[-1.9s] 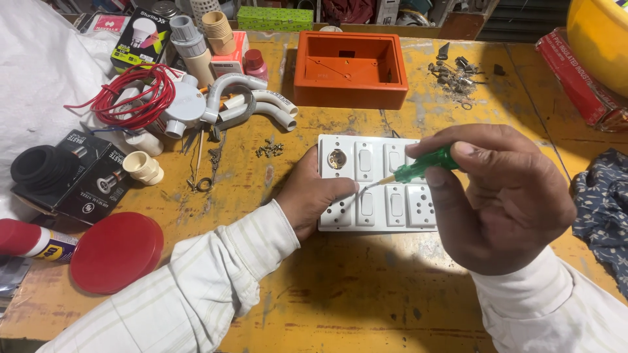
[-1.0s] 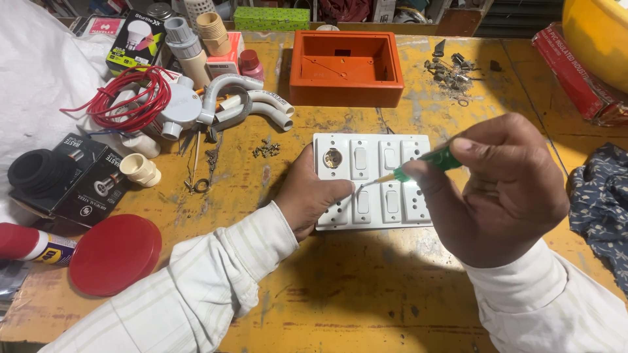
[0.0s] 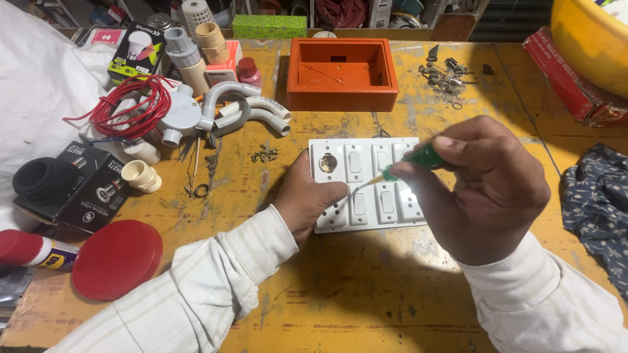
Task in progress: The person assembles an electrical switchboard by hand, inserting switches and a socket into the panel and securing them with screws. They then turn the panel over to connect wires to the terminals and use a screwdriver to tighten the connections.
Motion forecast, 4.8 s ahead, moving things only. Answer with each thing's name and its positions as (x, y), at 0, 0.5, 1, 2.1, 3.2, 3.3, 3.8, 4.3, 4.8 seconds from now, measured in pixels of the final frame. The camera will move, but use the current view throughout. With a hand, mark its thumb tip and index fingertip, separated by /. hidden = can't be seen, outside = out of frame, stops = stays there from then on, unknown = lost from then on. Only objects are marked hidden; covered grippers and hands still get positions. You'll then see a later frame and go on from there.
green-handled screwdriver: (400, 171) (477, 134) (532, 150) (472, 189) stops
left hand: (346, 189)/(343, 152) (353, 187)/(340, 155) (265, 129)/(260, 130) (354, 176)/(359, 175) (354, 174)/(353, 149) (353, 171)/(356, 151) (355, 171)/(361, 154) (355, 176)/(363, 158) (356, 168)/(359, 155)
right hand: (405, 167)/(444, 152) (525, 104)/(555, 94) (525, 78)/(544, 67) (367, 176)/(361, 163) (370, 181)/(371, 175) (367, 180)/(369, 174) (370, 182)/(371, 174) (373, 185)/(376, 178) (367, 203)/(364, 187)

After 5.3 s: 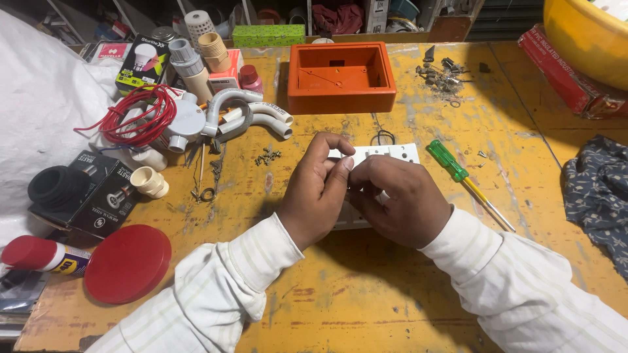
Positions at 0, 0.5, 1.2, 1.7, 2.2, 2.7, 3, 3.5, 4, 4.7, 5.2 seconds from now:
left hand: (349, 164)/(351, 154) (349, 168)/(354, 156) (359, 216)/(372, 196) (360, 214)/(375, 209) (363, 215)/(373, 213) (358, 234)/(364, 214) (354, 235)/(358, 220) (354, 240)/(360, 215) (352, 224)/(352, 215) stops
right hand: (352, 194)/(355, 181) (360, 179)/(367, 175) (412, 124)/(415, 130) (412, 123)/(415, 129) (409, 125)/(414, 130) (413, 120)/(417, 127) (412, 122)/(416, 128) (412, 122)/(415, 128) (412, 120)/(417, 127) (422, 113)/(426, 121) (422, 112)/(427, 122)

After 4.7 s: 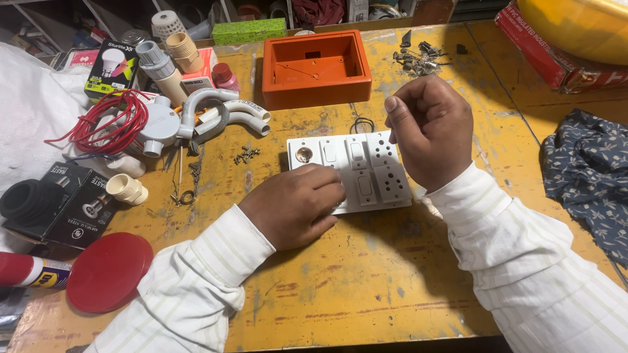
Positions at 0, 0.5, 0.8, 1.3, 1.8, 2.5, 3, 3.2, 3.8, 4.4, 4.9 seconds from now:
white switchboard panel: (348, 175) (349, 173) (349, 172) (351, 167) (340, 155) (340, 154) (341, 153) (343, 134) (331, 147) stops
left hand: (333, 218)/(332, 202) (334, 214)/(331, 207) (333, 212)/(329, 206) (335, 204)/(336, 190) (322, 161)/(320, 144) (318, 156)/(323, 138) (318, 156)/(326, 143) (308, 138)/(311, 125) (313, 149)/(316, 133) (316, 152)/(321, 138) (318, 152)/(321, 140)
right hand: (392, 99)/(397, 107) (392, 98)/(398, 107) (396, 97)/(402, 106) (403, 93)/(408, 101) (382, 114)/(384, 118) (387, 95)/(390, 100) (386, 96)/(391, 100) (412, 69)/(414, 73) (339, 148)/(337, 139) (337, 149)/(336, 142) (343, 149)/(336, 142)

